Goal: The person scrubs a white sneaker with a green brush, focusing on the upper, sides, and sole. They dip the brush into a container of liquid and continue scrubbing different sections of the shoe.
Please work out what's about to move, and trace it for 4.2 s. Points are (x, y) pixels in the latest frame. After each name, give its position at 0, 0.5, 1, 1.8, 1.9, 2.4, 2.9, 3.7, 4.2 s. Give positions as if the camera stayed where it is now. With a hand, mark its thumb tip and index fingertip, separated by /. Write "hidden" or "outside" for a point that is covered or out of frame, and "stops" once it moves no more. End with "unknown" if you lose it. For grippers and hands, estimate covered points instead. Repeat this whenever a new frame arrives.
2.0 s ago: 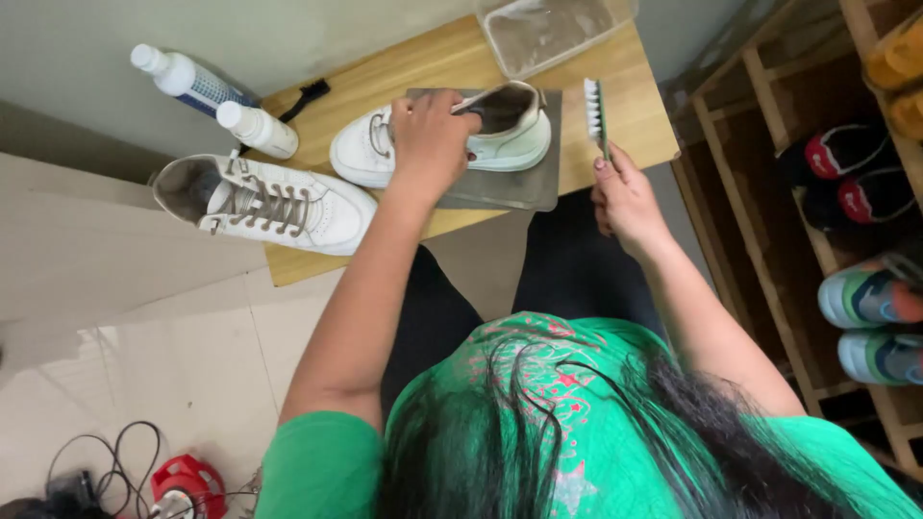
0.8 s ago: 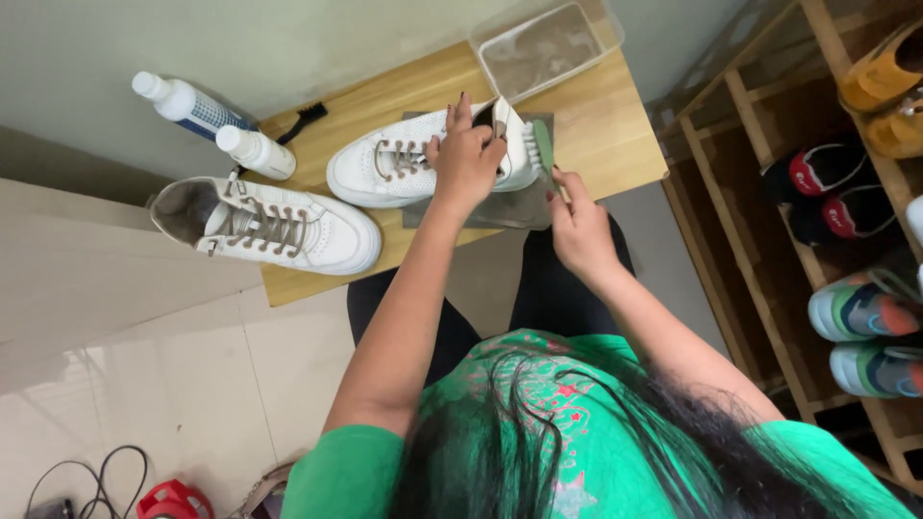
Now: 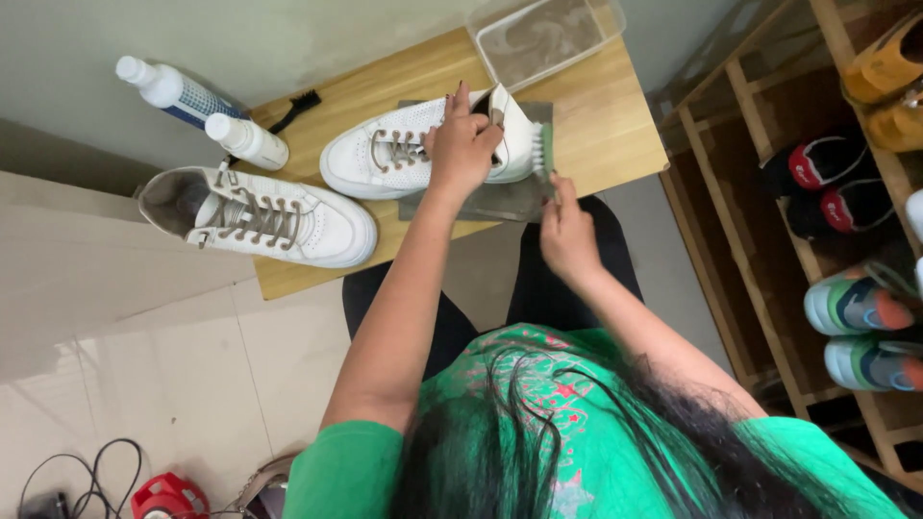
white sneaker: (424, 148) (427, 148) (427, 155) (420, 160) (421, 163) (422, 165) (421, 165) (434, 141) (475, 150)
green scrub brush: (547, 166) (559, 156) (552, 149) (554, 150) (546, 161) (546, 163) (544, 140) (558, 156) (599, 117)
left hand: (499, 132)/(492, 152) (503, 141)/(492, 163) (513, 143)/(501, 147) (514, 184)/(497, 192) (517, 188)/(497, 196) (519, 197)/(501, 204) (517, 206)/(504, 209) (508, 141)/(494, 147) (550, 120)/(548, 120)
right hand: (552, 208)/(553, 177) (569, 188)/(562, 165) (567, 182)/(556, 163) (575, 183)/(563, 163) (570, 195)/(558, 175) (567, 202)/(554, 179) (558, 170)/(547, 150) (563, 185)/(563, 165) (598, 158)/(600, 134)

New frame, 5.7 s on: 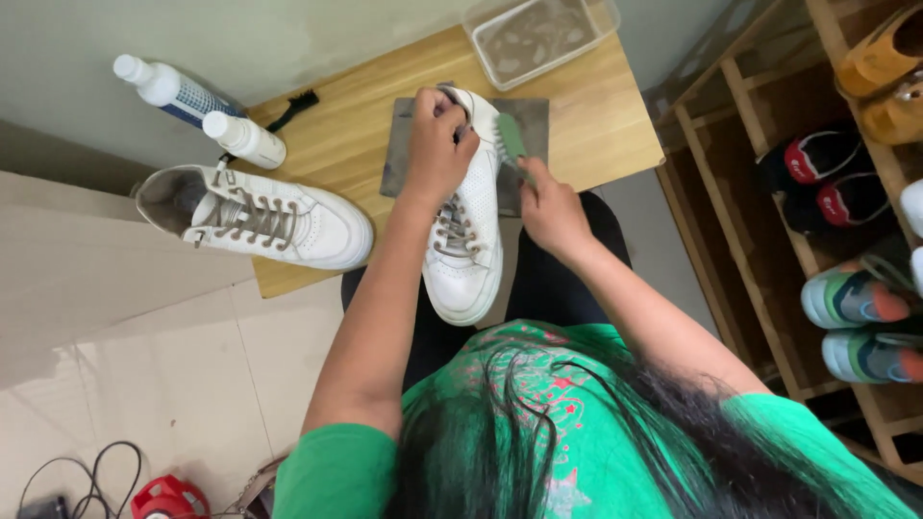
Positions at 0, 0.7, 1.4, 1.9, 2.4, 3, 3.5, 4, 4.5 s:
green scrub brush: (516, 154) (507, 152) (522, 148) (521, 154) (522, 151) (509, 163) (514, 174) (520, 186) (523, 153)
left hand: (470, 133)/(465, 133) (473, 136)/(459, 149) (475, 217)/(462, 159) (501, 177)/(471, 155) (472, 171)/(464, 173) stops
right hand: (525, 188)/(520, 164) (522, 184)/(508, 164) (538, 178)/(526, 158) (536, 179)/(525, 163) (533, 184)/(522, 166) (519, 197)/(508, 177) (521, 211)/(513, 190) (528, 217)/(521, 201) (536, 178)/(529, 162)

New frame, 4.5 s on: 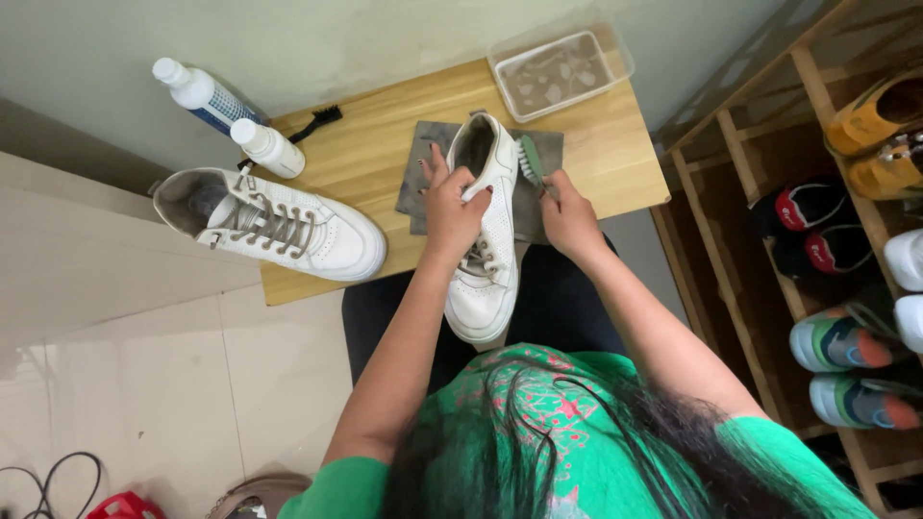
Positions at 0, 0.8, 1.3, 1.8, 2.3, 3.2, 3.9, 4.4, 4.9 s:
white sneaker: (482, 228) (480, 227) (481, 227) (481, 229) (480, 230) (475, 222) (472, 211) (467, 203) (461, 197)
green scrub brush: (537, 173) (535, 175) (532, 169) (531, 174) (530, 180) (525, 166) (522, 206) (511, 174) (507, 164)
left hand: (490, 188)/(479, 192) (488, 186)/(477, 192) (489, 187)/(477, 188) (486, 185)/(479, 188) (488, 188)/(478, 189) (489, 190)/(479, 185) (508, 202)/(464, 169) (474, 184)/(457, 163) (463, 172)/(452, 152)
right hand: (548, 196)/(541, 182) (540, 202)/(534, 184) (536, 196)/(532, 178) (534, 203)/(525, 187) (535, 206)/(533, 192) (535, 192)/(531, 178) (534, 231)/(526, 215) (519, 199)/(514, 181) (520, 197)/(510, 177)

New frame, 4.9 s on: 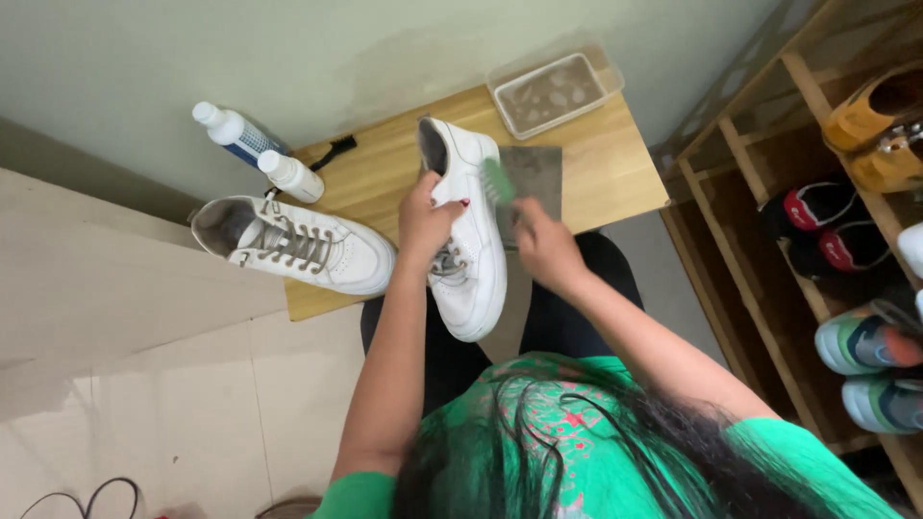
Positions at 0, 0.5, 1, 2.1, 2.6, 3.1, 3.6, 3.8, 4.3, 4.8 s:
white sneaker: (464, 228) (477, 239) stops
green scrub brush: (506, 196) (522, 193) (521, 202) (520, 211) (529, 202) stops
left hand: (466, 204)/(455, 186) (485, 223)/(481, 205) (485, 225)/(480, 211) stops
right hand: (520, 226)/(510, 208) (532, 214)/(524, 203) (534, 222)/(527, 210) (529, 239)/(526, 223) (536, 224)/(534, 214) stops

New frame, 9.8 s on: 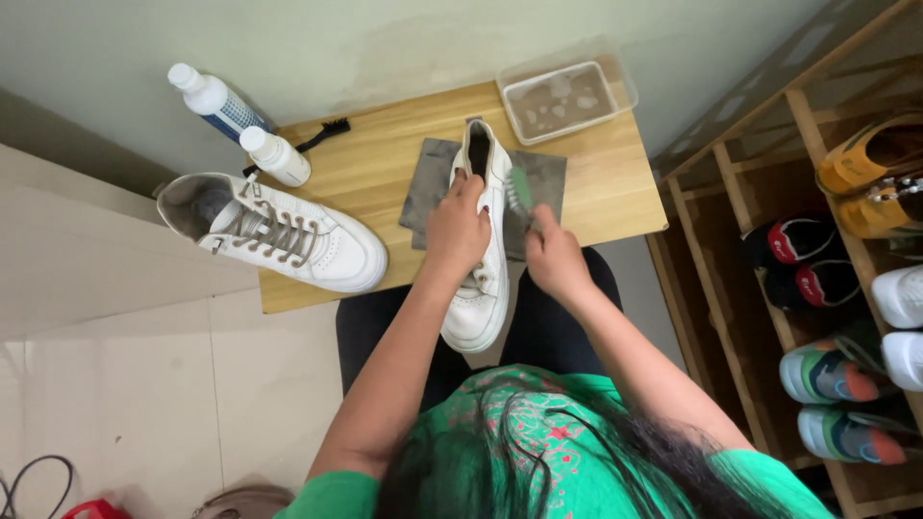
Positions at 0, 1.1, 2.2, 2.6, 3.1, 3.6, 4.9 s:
green scrub brush: (526, 206) (521, 180) (524, 203) (527, 212) (527, 200) (521, 185) (515, 220)
left hand: (483, 209)/(480, 198) (485, 209)/(483, 198) (489, 209)/(477, 201) (489, 210)/(478, 201) (491, 208)/(482, 198) (486, 208)/(483, 198) (475, 191)/(472, 178)
right hand: (530, 234)/(524, 219) (530, 200)/(523, 188) (528, 227)/(526, 217) (535, 234)/(529, 224) (530, 221)/(527, 211) (525, 208)/(522, 197) (529, 240)/(522, 230)

